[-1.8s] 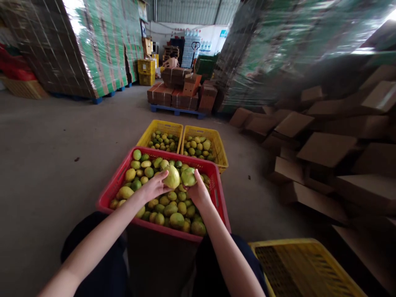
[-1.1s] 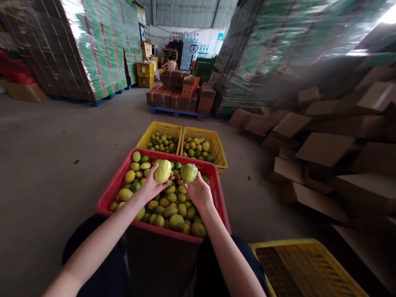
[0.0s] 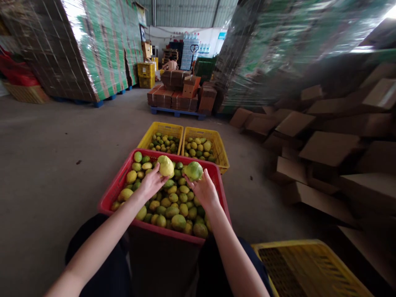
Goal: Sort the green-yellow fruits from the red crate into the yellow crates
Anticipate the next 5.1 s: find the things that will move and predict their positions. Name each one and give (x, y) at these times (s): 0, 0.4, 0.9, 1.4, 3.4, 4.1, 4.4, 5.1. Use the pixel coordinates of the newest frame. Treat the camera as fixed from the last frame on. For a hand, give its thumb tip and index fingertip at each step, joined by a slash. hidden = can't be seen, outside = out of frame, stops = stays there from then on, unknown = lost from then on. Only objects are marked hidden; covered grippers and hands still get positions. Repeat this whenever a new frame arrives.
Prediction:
pale yellow fruit: (165, 167) (165, 167) (158, 170) (162, 169) (167, 196) hidden hidden hidden
green fruit: (194, 171) (195, 171) (201, 177) (203, 178) hidden hidden hidden hidden
left hand: (161, 165)/(165, 161) (159, 165)/(165, 160) (154, 162)/(163, 161) (158, 164)/(163, 155) (165, 190)/(167, 186) unknown
right hand: (201, 168)/(197, 166) (199, 171)/(197, 167) (207, 170)/(202, 170) (207, 169)/(200, 167) (209, 182)/(210, 179) (215, 184)/(219, 179) (202, 184)/(205, 177) (201, 178)/(201, 175)

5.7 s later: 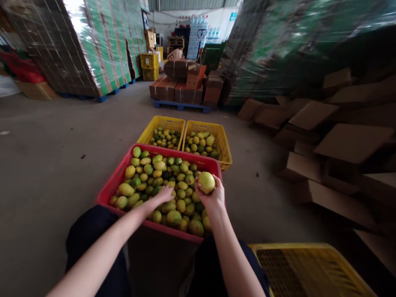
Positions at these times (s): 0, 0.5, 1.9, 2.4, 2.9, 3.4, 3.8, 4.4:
smooth yellow-green fruit: (206, 182) (203, 181) (187, 173) (184, 174) (181, 176) (181, 182) (183, 175) (165, 205)
small yellow fruit: hidden (168, 183) (165, 170) (166, 173) (165, 174) (168, 175) (169, 172) (155, 195)
left hand: (180, 193)/(175, 191) (171, 173)/(171, 179) (172, 182)/(167, 163) (173, 185)/(170, 168) (171, 187)/(167, 169) (166, 165)/(172, 173) (167, 173)/(169, 160) (158, 185)/(162, 189)
right hand: (211, 175)/(206, 172) (206, 175)/(201, 170) (178, 178)/(192, 167) (176, 180)/(189, 171) (173, 183)/(187, 171) (187, 168)/(180, 176) (189, 169)/(186, 170) (162, 196)/(166, 195)

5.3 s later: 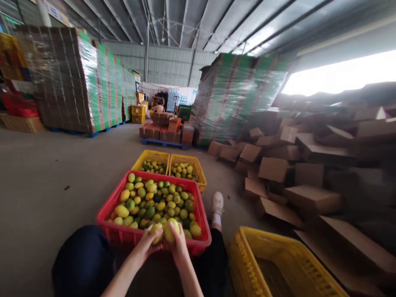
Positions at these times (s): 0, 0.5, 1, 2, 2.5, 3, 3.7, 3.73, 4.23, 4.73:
smooth yellow-green fruit: (171, 231) hidden hidden (172, 226) (166, 226) (164, 220) (165, 215) (165, 216) (168, 224) outside
small yellow fruit: (156, 233) (144, 240) (149, 231) (142, 220) (146, 223) (144, 218) (146, 213) (147, 213) (147, 224) (154, 213)
left hand: (163, 228)/(160, 228) (147, 231)/(145, 235) (145, 219)/(150, 221) (145, 213)/(144, 213) (143, 210)/(152, 215) (143, 214)/(144, 210) (154, 221)/(146, 209) (154, 221)/(147, 208) (146, 215)/(151, 216) (154, 201)/(157, 210)

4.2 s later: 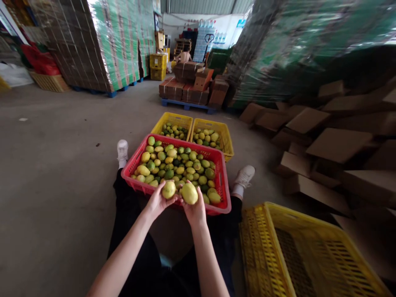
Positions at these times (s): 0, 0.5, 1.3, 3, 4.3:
smooth yellow-green fruit: (189, 193) (186, 245) (212, 152) hidden hidden
small yellow fruit: (168, 190) (175, 181) hidden hidden hidden
round yellow-green fruit: hidden (186, 192) (186, 192) (217, 231) (192, 188)
large ridged yellow fruit: (143, 170) (143, 170) (143, 170) (145, 171) (167, 181)
left hand: (167, 182)/(172, 183) (175, 170)/(178, 178) (145, 209)/(155, 212) (148, 178)/(148, 170) (172, 188)/(166, 174)
right hand: (195, 185)/(187, 182) (184, 237)/(182, 230) (223, 141)/(218, 142) (216, 228)/(213, 222) (186, 190)/(195, 184)

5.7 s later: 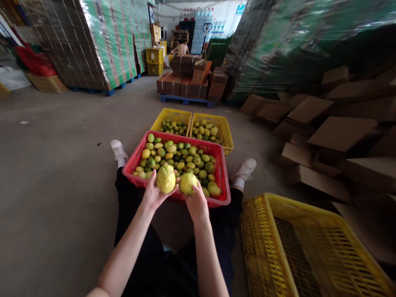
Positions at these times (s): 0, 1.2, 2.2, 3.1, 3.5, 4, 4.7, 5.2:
round yellow-green fruit: hidden (192, 188) (185, 183) (164, 176) (166, 175) (169, 174) (167, 181) (162, 185)
large ridged yellow fruit: (166, 178) (163, 182) (161, 185) (175, 194) (188, 179) (189, 179) (184, 185) (185, 189)
left hand: (157, 169)/(167, 166) (158, 173)/(167, 170) (156, 175)/(164, 172) (163, 175)/(165, 170) (172, 188)/(164, 166) (174, 185)/(166, 166) (162, 175)/(168, 173) (158, 175)/(164, 173)

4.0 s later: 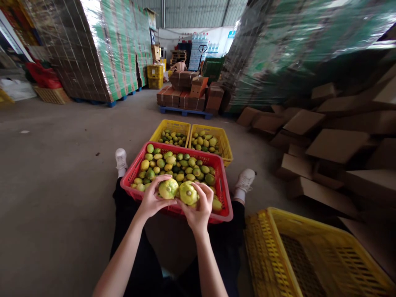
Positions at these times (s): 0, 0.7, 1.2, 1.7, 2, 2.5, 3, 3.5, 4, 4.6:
round yellow-green fruit: (168, 188) (166, 195) (160, 199) (162, 196) (159, 195) (159, 200) (168, 251) (168, 168) hidden hidden
large ridged yellow fruit: (188, 193) (184, 199) (185, 203) (185, 202) (187, 204) (186, 206) (209, 244) (199, 248) (201, 181) hidden
left hand: (173, 200)/(165, 179) (161, 189)/(167, 186) (156, 188)/(163, 186) (158, 188)/(165, 187) (154, 188)/(164, 184) (157, 192)/(164, 187) (171, 229)/(176, 230) (170, 167)/(170, 165) (161, 190)/(160, 195) (161, 191)/(161, 195)
right hand: (179, 197)/(191, 184) (189, 192)/(183, 192) (192, 195)/(185, 192) (191, 194)/(185, 192) (193, 195)/(186, 193) (192, 197)/(187, 191) (210, 234)/(205, 231) (202, 238)/(196, 235) (213, 169)/(209, 168) (181, 182)/(180, 176)

